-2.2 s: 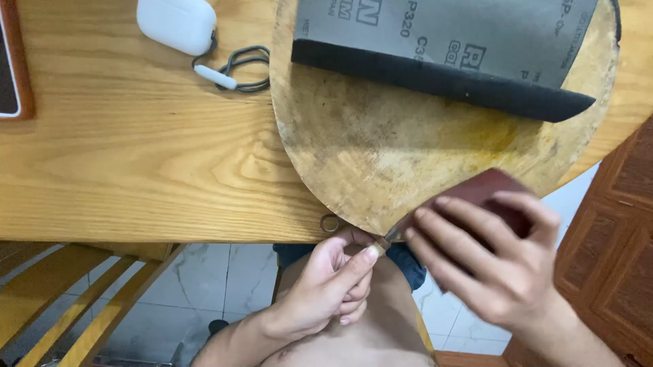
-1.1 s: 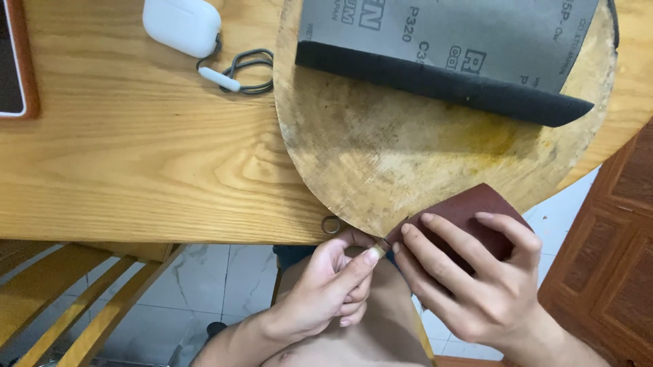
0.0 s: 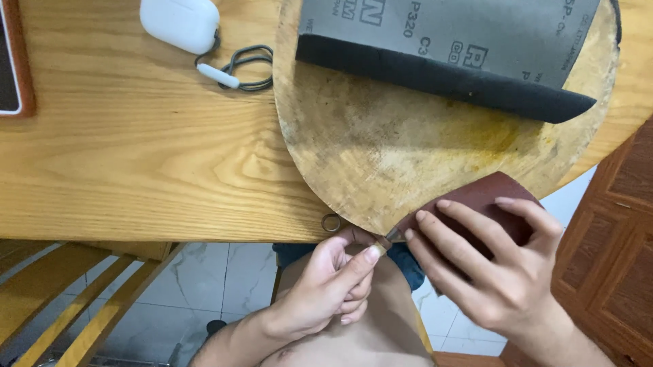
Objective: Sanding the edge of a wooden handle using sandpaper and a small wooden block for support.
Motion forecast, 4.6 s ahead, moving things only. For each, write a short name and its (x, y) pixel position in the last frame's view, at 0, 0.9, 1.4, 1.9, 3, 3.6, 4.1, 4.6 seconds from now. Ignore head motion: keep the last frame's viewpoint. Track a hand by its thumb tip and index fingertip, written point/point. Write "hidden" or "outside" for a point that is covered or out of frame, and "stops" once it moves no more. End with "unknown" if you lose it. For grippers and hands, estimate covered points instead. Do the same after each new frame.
maroon sandpaper piece: (476, 209) (464, 219) (474, 209) (463, 219) (472, 204) (477, 204) (462, 217) (470, 207)
right hand: (424, 249)/(405, 236) (413, 259)/(398, 253) (419, 248)/(407, 240) (407, 254)/(398, 256) (419, 247)/(404, 240) (426, 245)/(407, 233) (419, 261)/(398, 248) (425, 257)/(404, 235)

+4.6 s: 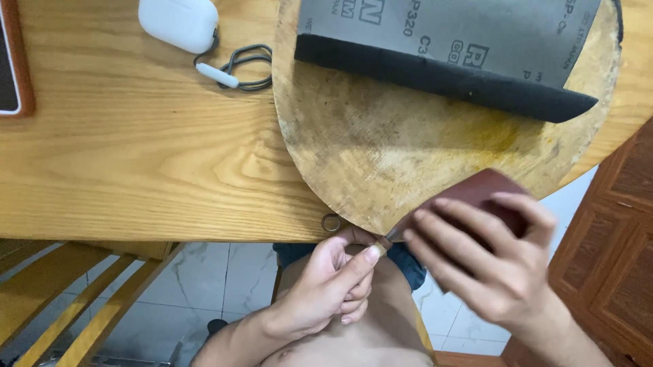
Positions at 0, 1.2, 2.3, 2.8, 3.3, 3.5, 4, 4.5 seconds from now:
maroon sandpaper piece: (470, 207) (458, 209) (479, 198) (459, 214) (466, 215) (464, 215) (458, 211) (454, 211)
right hand: (425, 257)/(404, 236) (416, 257)/(397, 246) (426, 234)/(410, 227) (412, 259)/(395, 248) (403, 245)/(392, 238) (403, 242)/(391, 235) (402, 251)/(384, 239) (395, 235)/(383, 239)

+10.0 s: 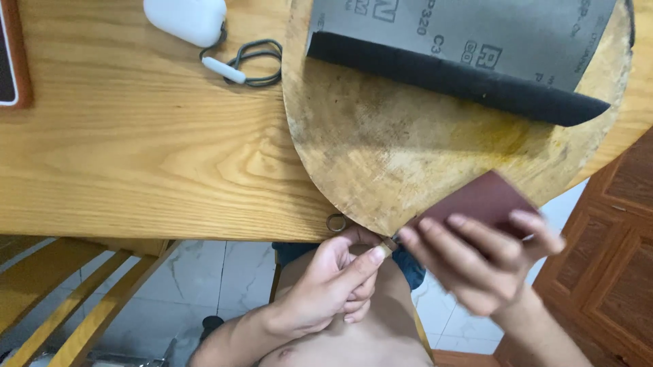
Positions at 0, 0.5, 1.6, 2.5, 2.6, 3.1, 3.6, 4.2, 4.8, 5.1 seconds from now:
maroon sandpaper piece: (475, 209) (489, 199) (495, 200) (488, 203) (479, 206) (495, 196) (490, 204) (483, 201) (473, 211) (494, 190)
right hand: (405, 229)/(406, 242) (418, 216)/(419, 227) (422, 216)/(416, 225) (416, 227)/(412, 229) (405, 224)/(413, 239) (418, 209)/(422, 223) (411, 224)/(420, 231) (413, 218)/(414, 232) (408, 228)/(410, 238) (420, 213)/(421, 221)

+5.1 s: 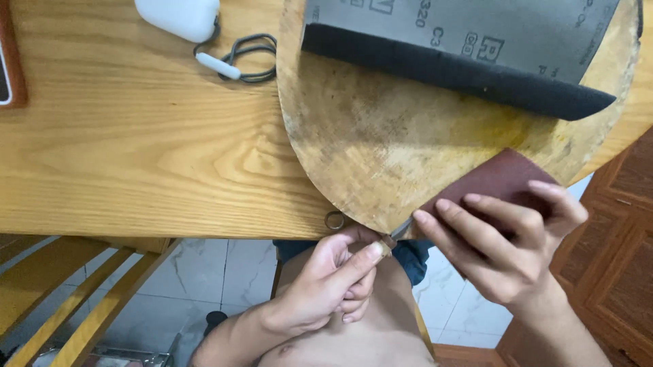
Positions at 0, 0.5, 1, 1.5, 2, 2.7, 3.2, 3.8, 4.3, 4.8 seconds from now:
maroon sandpaper piece: (493, 189) (488, 199) (471, 210) (479, 196) (494, 190) (484, 205) (476, 210) (480, 211) (535, 252) (536, 237)
small wooden-handled knife: (388, 243) (387, 244) (387, 244) (387, 243) (387, 242) (388, 244) (388, 246) (389, 246) (432, 279) (500, 334)
left hand: (377, 246)/(396, 243) (378, 248)/(394, 249) (378, 248)/(390, 252) (378, 247)/(392, 251) (377, 246)/(394, 245) (379, 247)/(392, 254) (380, 250)/(392, 255) (381, 248)/(398, 251) (428, 279)/(427, 287) (486, 334)/(495, 334)
right hand: (417, 211)/(419, 219) (411, 220)/(413, 227) (396, 234)/(409, 248) (412, 222)/(411, 228) (425, 216)/(418, 221) (404, 223)/(418, 236) (399, 228)/(419, 240) (400, 229)/(421, 245) (479, 287)/(457, 269) unknown

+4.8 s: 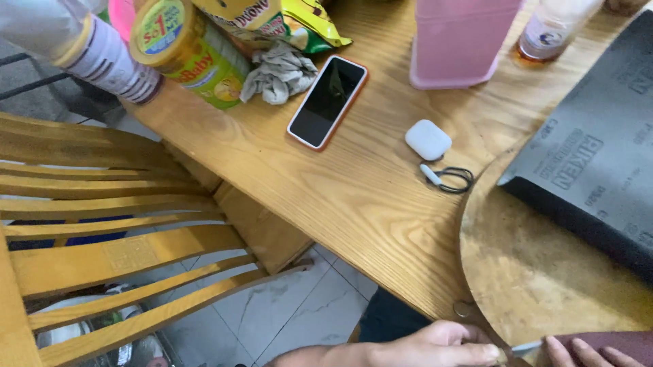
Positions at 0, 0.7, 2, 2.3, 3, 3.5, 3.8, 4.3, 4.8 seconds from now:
maroon sandpaper piece: (517, 249) (514, 227) (489, 242) (501, 226) (501, 225) (508, 228) (482, 239) (495, 222) (489, 230)
small wooden-handled knife: (506, 354) (407, 271) stops
left hand: (490, 353)/(503, 355) (400, 275)/(411, 286) (397, 272)/(411, 273) (396, 271)/(410, 277) (397, 272)/(407, 279) (396, 272)/(410, 277) stops

